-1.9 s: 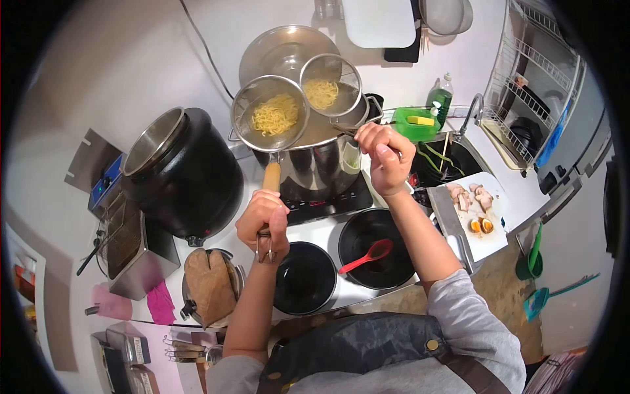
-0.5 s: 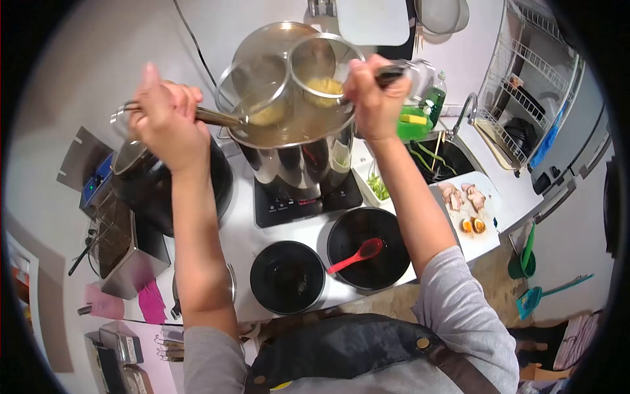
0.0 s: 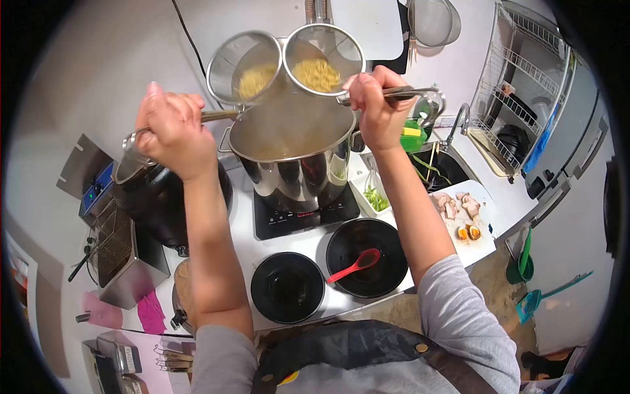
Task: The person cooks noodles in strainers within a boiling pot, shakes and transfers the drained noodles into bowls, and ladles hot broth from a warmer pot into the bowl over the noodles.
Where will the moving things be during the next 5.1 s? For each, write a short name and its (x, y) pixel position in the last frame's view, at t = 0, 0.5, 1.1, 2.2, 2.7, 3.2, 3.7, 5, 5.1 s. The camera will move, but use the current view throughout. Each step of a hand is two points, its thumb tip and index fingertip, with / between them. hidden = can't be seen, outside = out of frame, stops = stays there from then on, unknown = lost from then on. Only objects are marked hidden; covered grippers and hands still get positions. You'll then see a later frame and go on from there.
mesh noodle strainer with light wooden handle: (244, 69) (257, 117) (253, 131) (258, 96) (265, 134) (254, 141) (226, 147) (376, 273) (380, 274)
mesh noodle strainer with dark handle: (324, 60) (317, 103) (325, 112) (334, 80) (340, 111) (338, 117) (312, 120) (493, 299) (495, 300)
larger portion of yellow noodles: (256, 81) (265, 110) (265, 139) (263, 94) (266, 143) (259, 140) (257, 144) (360, 261) (366, 261)
smaller portion of yellow noodles: (317, 75) (317, 104) (320, 124) (318, 79) (326, 118) (324, 121) (324, 123) (445, 247) (446, 248)
left hand: (162, 89)/(181, 116) (192, 89)/(204, 110) (195, 185)/(213, 209) (185, 117)/(208, 156) (184, 176)/(208, 209) (245, 250)/(245, 254) (187, 206)/(197, 209) (407, 337)/(399, 335) (409, 337)/(401, 335)
right hand: (352, 76)/(361, 100) (344, 76)/(347, 96) (377, 133)/(371, 155) (401, 89)/(384, 118) (414, 125)/(410, 155) (416, 163)/(412, 188) (399, 142)/(394, 170) (542, 287)/(529, 303) (543, 289)/(531, 304)

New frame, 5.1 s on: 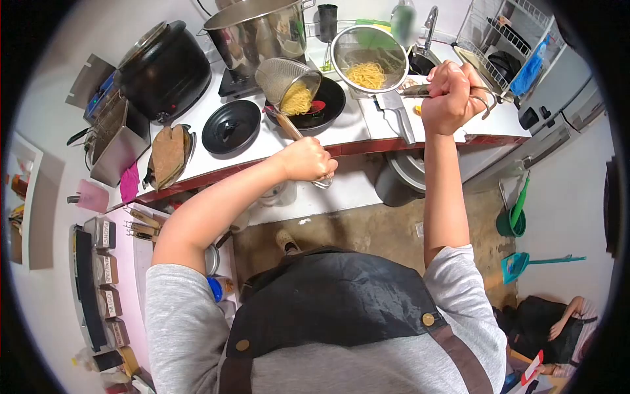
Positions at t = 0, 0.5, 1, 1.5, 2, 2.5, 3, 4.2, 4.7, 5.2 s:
mesh noodle strainer with light wooden handle: (288, 86) (284, 75) (217, 73) (131, 233) (136, 228) (143, 59) (278, 64) (163, 239) (168, 237) (168, 237)
mesh noodle strainer with dark handle: (369, 60) (370, 66) (278, 56) (213, 97) (213, 78) (199, 50) (354, 91) (119, 221) (127, 237) (166, 236)
larger portion of yellow noodles: (296, 98) (299, 106) (304, 113) stops
smaller portion of yellow noodles: (365, 76) (370, 80) (305, 57) (232, 92) (234, 133) stops
left hand: (331, 173)/(321, 167) (318, 167)/(314, 165) (174, 81)/(173, 89) (78, 269)/(87, 280) (84, 289)/(86, 293) (156, 161)/(136, 167) (301, 165)/(294, 163) (109, 214)/(117, 223) (113, 227)/(121, 228) (103, 240)/(105, 239)
right hand: (456, 65)/(450, 93) (439, 71)/(441, 99) (289, 56)/(310, 67) (209, 166)/(208, 158) (216, 170)/(213, 164) (151, 9)/(166, 8) outside (53, 132)/(66, 133) (82, 208)/(91, 210) (141, 192)/(138, 184)

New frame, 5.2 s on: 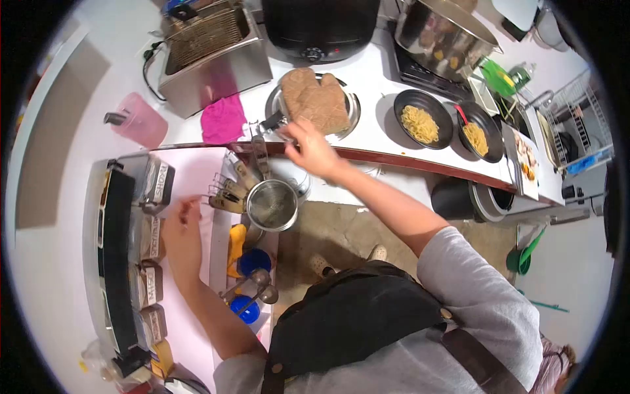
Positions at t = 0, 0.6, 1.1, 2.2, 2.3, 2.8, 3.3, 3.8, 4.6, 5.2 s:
pink cloth: (223, 119) (224, 114) (201, 83) (364, 229) (353, 194) (356, 75) stops
steel stockpot lid: outside outside outside outside outside outside outside outside (460, 16) (452, 13)
left hand: (199, 206)/(200, 202) (241, 121)/(242, 109) (209, 57)/(211, 50) (420, 192)/(419, 187) (420, 160)/(419, 155) outside outside outside (475, 20)/(466, 15) (457, 14)/(456, 28)
right hand: (287, 143)/(284, 129) (313, 118)/(299, 97) (463, 206)/(461, 202) (515, 149)/(512, 144) (516, 111)/(512, 105) (498, 35)/(494, 38) (485, 34)/(483, 42) (490, 35)/(485, 41) (484, 34)/(480, 40) (479, 31)/(478, 38)

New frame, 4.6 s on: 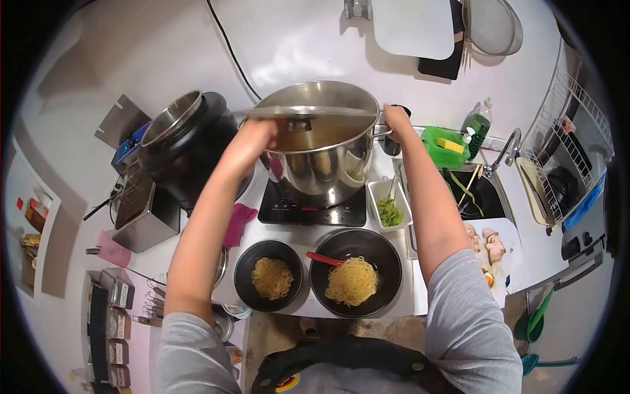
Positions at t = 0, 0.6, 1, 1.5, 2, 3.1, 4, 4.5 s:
long steel ladle: hidden hidden hidden hidden hidden hidden (199, 383) (123, 308)
left hand: (277, 130)/(281, 123) (267, 132)/(267, 156) (277, 203)/(285, 196) (290, 209)/(286, 210) (287, 210)/(288, 207) (203, 384)/(210, 380) (192, 381)/(194, 381) (75, 352)/(83, 352)
right hand: (383, 104)/(383, 115) (379, 103)/(383, 112) (380, 95)/(381, 107) (431, 159)/(428, 166) (453, 265)/(451, 268) (252, 326)/(255, 321) (232, 341)/(239, 338) (323, 310)/(328, 302)

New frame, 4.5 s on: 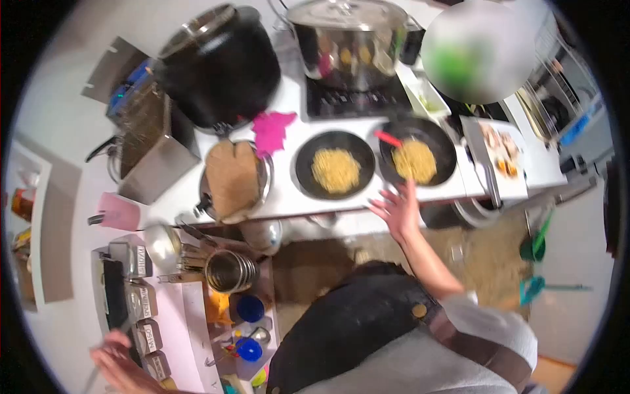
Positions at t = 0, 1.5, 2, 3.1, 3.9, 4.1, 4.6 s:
larger portion of yellow noodles: (414, 161) (400, 126) (297, 79) (252, 64) (272, 83) (268, 81) (263, 66)
long steel ladle: (160, 248) (201, 35) (197, 36) (218, 30) (250, 18) (249, 12) outside
large black bowl: (417, 154) (405, 115) (296, 70) (245, 56) (264, 72) (263, 69) (259, 59)
red soup spoon: (389, 139) (373, 111) (259, 86) (206, 75) (220, 90) (216, 89) (219, 75)
left hand: (101, 354)/(113, 348) (200, 15)/(201, 19) outside/(173, 2) unknown
right hand: (411, 179)/(397, 185) (459, 136)/(440, 123) (355, 53)/(326, 57) (292, 15)/(265, 41) (323, 34)/(282, 54) (323, 32)/(280, 51) (321, 21)/(276, 44)

